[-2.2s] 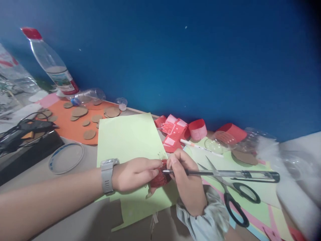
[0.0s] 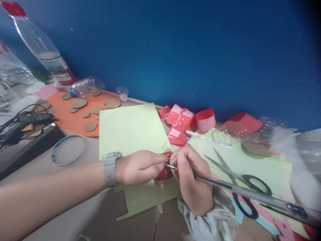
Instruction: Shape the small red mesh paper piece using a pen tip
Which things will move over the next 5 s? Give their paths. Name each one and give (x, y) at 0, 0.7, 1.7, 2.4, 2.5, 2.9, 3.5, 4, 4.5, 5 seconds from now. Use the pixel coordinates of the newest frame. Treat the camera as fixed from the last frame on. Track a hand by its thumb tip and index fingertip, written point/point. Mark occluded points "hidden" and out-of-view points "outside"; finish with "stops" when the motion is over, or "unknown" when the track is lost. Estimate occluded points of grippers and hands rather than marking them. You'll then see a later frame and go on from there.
black pen with clear barrel: (241, 191) (240, 181) (239, 176) (240, 177) (236, 180) (225, 177) (222, 176) (222, 175) (229, 175) (232, 176)

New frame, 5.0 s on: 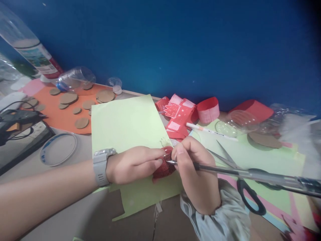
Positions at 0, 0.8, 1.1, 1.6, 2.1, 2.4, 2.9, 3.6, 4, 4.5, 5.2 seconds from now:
black pen with clear barrel: (241, 173) (235, 173) (235, 173) (236, 171) (235, 168) (232, 169) (234, 168) (249, 170) (253, 170) (258, 170) (255, 166)

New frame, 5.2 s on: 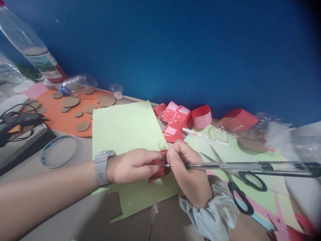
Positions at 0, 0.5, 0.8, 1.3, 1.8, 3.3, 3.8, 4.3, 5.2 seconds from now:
black pen with clear barrel: (239, 167) (239, 165) (238, 163) (236, 163) (238, 164) (233, 167) (235, 166) (234, 165) (232, 166)

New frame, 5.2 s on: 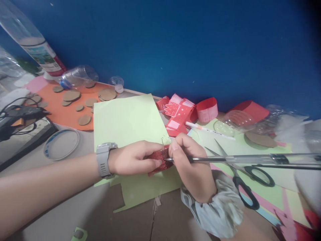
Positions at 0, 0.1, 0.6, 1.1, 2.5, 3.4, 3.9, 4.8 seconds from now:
black pen with clear barrel: (241, 159) (241, 158) (240, 159) (237, 159) (247, 157) (247, 160) (246, 157) (245, 157)

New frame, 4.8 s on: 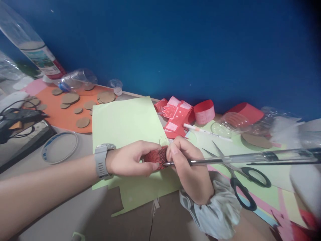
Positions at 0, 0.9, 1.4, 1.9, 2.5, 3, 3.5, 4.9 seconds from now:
small red mesh-patterned paper piece: (157, 157) (157, 157) (156, 157) (157, 157) (159, 157) (162, 149) stops
black pen with clear barrel: (240, 159) (238, 161) (235, 163) (233, 159) (235, 158) (240, 173) (239, 170) (237, 169)
left hand: (159, 169)/(155, 168) (159, 168)/(155, 169) (160, 169)/(156, 169) (159, 168)/(155, 168) (161, 168)/(158, 168) (170, 165)/(170, 159) (168, 161)/(168, 162) (164, 157)/(165, 162)
right hand: (171, 147)/(173, 161) (171, 147)/(174, 160) (170, 148)/(174, 161) (170, 149)/(174, 160) (178, 141)/(180, 158) (187, 141)/(186, 157) (180, 140)/(180, 157) (178, 146)/(179, 157)

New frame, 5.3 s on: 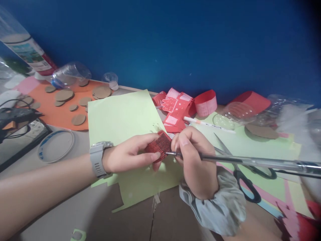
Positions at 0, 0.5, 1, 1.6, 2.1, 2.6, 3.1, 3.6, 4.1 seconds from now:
small red mesh-patterned paper piece: (160, 145) (160, 145) (160, 145) (160, 134) (161, 136) (162, 139) (162, 141) stops
black pen with clear barrel: (241, 161) (240, 159) (241, 159) (256, 155) (255, 161) (256, 163) (252, 159) (248, 158) (256, 159)
left hand: (162, 155)/(165, 156) (162, 155)/(166, 157) (163, 160)/(164, 157) (163, 147)/(170, 142) (164, 148)/(171, 144) (166, 150)/(174, 151) (168, 152)/(172, 155) (167, 152)/(171, 153) (167, 157)/(174, 152)
right hand: (178, 139)/(179, 151) (178, 139)/(180, 151) (180, 135)/(182, 152) (208, 123)/(196, 139) (202, 126)/(191, 146) (202, 128)/(190, 147) (183, 129)/(181, 147) (181, 129)/(183, 148) (192, 128)/(187, 148)

